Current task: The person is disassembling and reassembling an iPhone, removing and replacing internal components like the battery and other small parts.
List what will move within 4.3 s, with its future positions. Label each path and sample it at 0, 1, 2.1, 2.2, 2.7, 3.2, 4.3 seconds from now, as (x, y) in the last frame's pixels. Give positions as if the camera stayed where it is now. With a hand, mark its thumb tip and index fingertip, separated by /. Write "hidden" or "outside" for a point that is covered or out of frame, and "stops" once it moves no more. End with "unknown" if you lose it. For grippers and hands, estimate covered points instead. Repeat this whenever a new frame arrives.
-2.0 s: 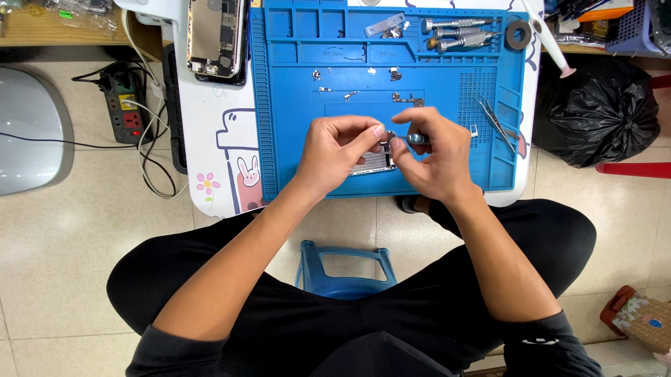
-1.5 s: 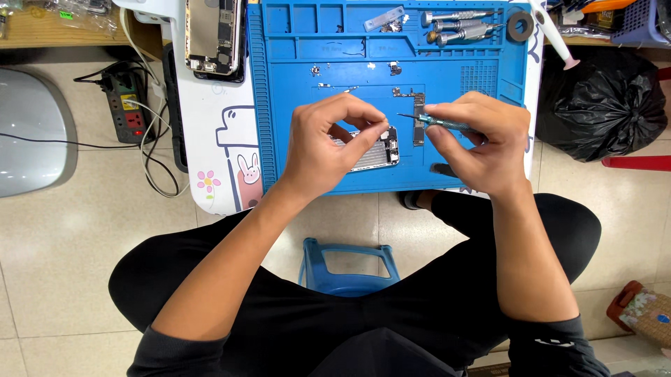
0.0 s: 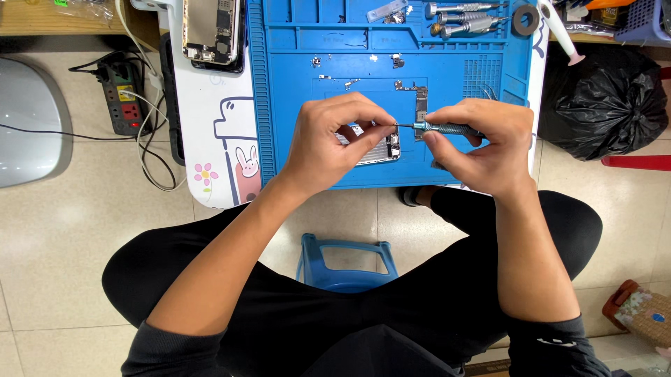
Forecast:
teal precision screwdriver: (438, 128) (430, 122) (365, 169) (366, 168) (365, 160) (362, 160) (358, 157)
silver iPhone rear housing: (369, 147) (369, 147) (355, 148) (355, 148) (355, 135) stops
left hand: (388, 125)/(393, 126) (347, 114)/(355, 107) (328, 122)/(327, 130) (330, 123)/(326, 130) (317, 128)/(315, 144) (329, 131)/(328, 131) (327, 132)/(329, 130)
right hand: (426, 127)/(426, 121) (435, 118)/(425, 113) (361, 171)/(370, 163) (361, 168)/(370, 165) (362, 161)/(370, 161) (360, 158)/(365, 157) (356, 156)/(362, 157)

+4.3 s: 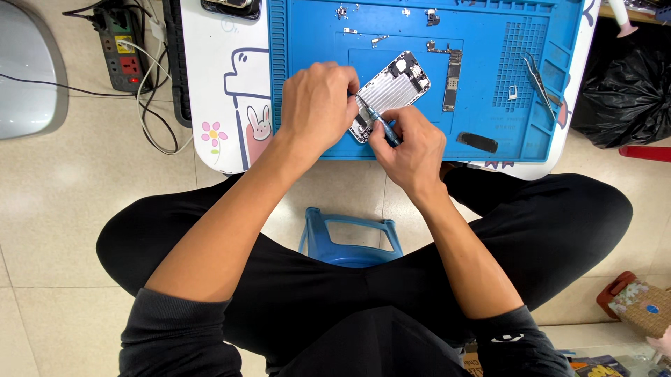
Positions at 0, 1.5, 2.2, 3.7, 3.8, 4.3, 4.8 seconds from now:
right hand: (380, 123)/(385, 124) (365, 116)/(380, 109) (369, 114)/(376, 108) (374, 108)/(381, 119) (362, 115)/(381, 112) (367, 113)/(380, 118) (368, 110)/(378, 119)

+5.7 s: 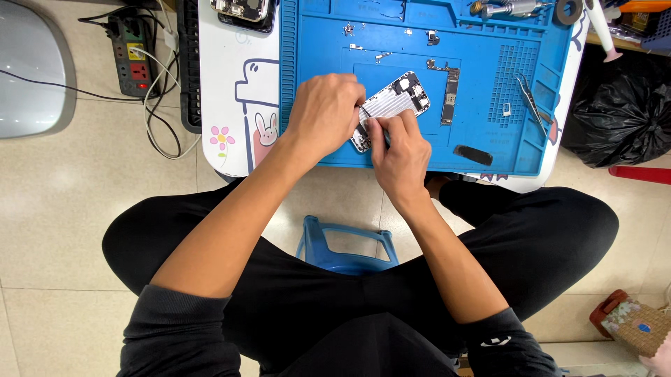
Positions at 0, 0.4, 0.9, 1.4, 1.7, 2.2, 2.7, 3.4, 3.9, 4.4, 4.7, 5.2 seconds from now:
teal precision screwdriver: (380, 126) (377, 129) (384, 136) (388, 143) (390, 145) (383, 134) (382, 133) (382, 134) (382, 134) (381, 132) (392, 131) (400, 130)
left hand: (349, 103)/(348, 113) (349, 102)/(347, 114) (350, 98)/(369, 91) (360, 100)/(374, 101) (356, 97)/(369, 105) (349, 112)/(360, 101) (349, 112)/(361, 101) (351, 109)/(357, 112) (349, 112)/(360, 105) stops
right hand: (370, 120)/(377, 128) (375, 133)/(382, 122) (379, 129)/(378, 128) (378, 132)/(382, 132) (390, 151)/(398, 144) (384, 143)/(393, 137) (380, 140)/(392, 138) (378, 135)/(389, 132) (375, 135)/(385, 132) (383, 131)/(390, 136) (394, 132)/(394, 132) (400, 128)/(400, 129)

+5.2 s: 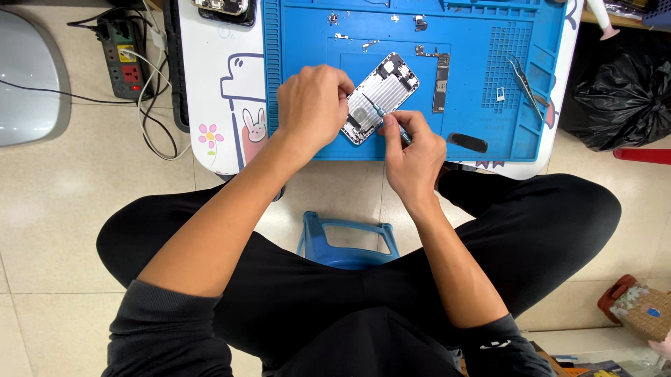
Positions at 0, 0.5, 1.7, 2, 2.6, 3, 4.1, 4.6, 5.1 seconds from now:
teal precision screwdriver: (389, 119) (391, 112) (428, 130) (435, 133) (419, 125) (420, 124) (412, 122) stops
silver iPhone rear housing: (379, 98) (378, 99) (407, 108) (414, 103) (427, 91) (429, 91) (423, 87) stops
left hand: (339, 95)/(350, 91) (341, 92)/(349, 91) (368, 89)/(381, 83) (374, 89)/(386, 84) (383, 80)/(399, 65) (384, 83)/(398, 69) (378, 80)/(391, 66) stops
right hand: (389, 117)/(389, 118) (394, 117)/(393, 117) (413, 125)/(432, 128) (433, 129)/(439, 131) (416, 124)/(423, 118) (416, 124)/(422, 116) (408, 123)/(414, 113) stops

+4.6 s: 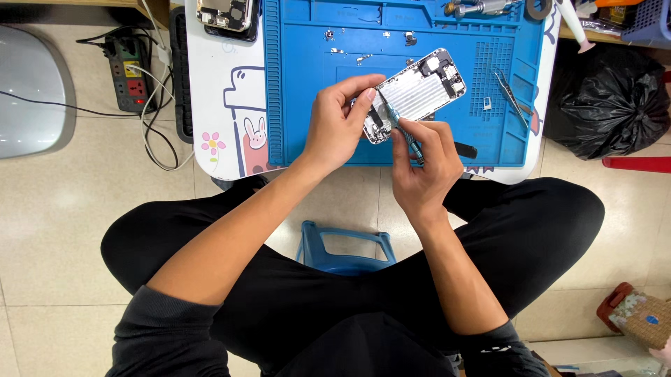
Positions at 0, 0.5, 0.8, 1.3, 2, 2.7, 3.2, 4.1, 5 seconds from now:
teal precision screwdriver: (401, 127) (400, 124) (399, 125) (399, 125) (408, 117) (396, 81) (405, 87) (403, 91) (502, 45)
silver iPhone rear housing: (411, 95) (411, 94) (411, 94) (411, 94) (415, 81) (393, 40) (405, 46) (406, 49) (408, 81)
left hand: (370, 91)/(382, 76) (372, 91)/(383, 77) (371, 92)/(381, 78) (371, 91)/(381, 77) (375, 89)/(384, 67) (358, 68)/(358, 43) (363, 76)/(365, 49) (364, 80)/(365, 53) (368, 74)/(382, 58)
right hand: (397, 128)/(402, 119) (397, 128)/(403, 119) (397, 128)/(402, 119) (397, 127)/(402, 118) (403, 122)/(418, 130) (406, 82)/(412, 100) (418, 79)/(417, 100) (411, 82)/(412, 111) (521, 50)/(500, 72)

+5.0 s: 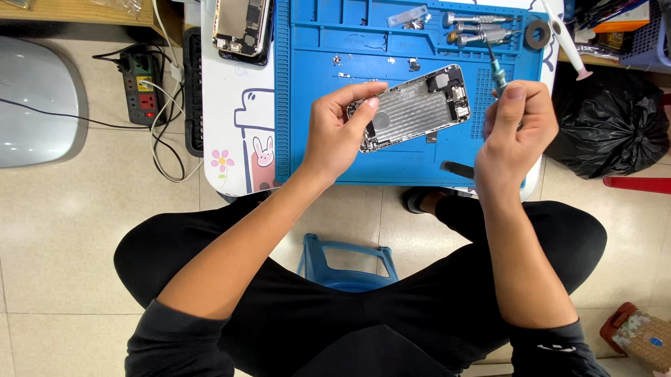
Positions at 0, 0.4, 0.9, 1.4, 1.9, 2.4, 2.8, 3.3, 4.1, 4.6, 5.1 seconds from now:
teal precision screwdriver: (500, 80) (486, 79) (480, 100) (470, 91) (535, 60) (508, 75) (516, 75) (504, 71) (499, 65) (494, 65) (501, 64)
silver iPhone rear housing: (411, 109) (419, 141) (415, 143) (408, 142) (386, 156) (385, 149) (381, 149) (381, 149) (380, 148) (374, 144) (373, 132)
left hand: (372, 101)/(386, 87) (390, 120)/(406, 112) (385, 89)/(410, 97) (379, 98)/(389, 109) (370, 131)/(379, 130) (374, 127)/(380, 127) (367, 127)/(366, 126) (363, 126)/(366, 127) (365, 125)/(365, 123) (353, 123)/(347, 120) (350, 114)/(343, 113)
right hand: (517, 86)/(498, 103) (486, 89)/(469, 84) (450, 100)/(449, 108) (454, 84)/(447, 91) (515, 65)/(511, 69) (493, 78)/(499, 68) (494, 81)/(510, 69) (486, 77)/(500, 63) (485, 69)/(493, 71) (488, 70)/(496, 70) (485, 75)/(496, 81)

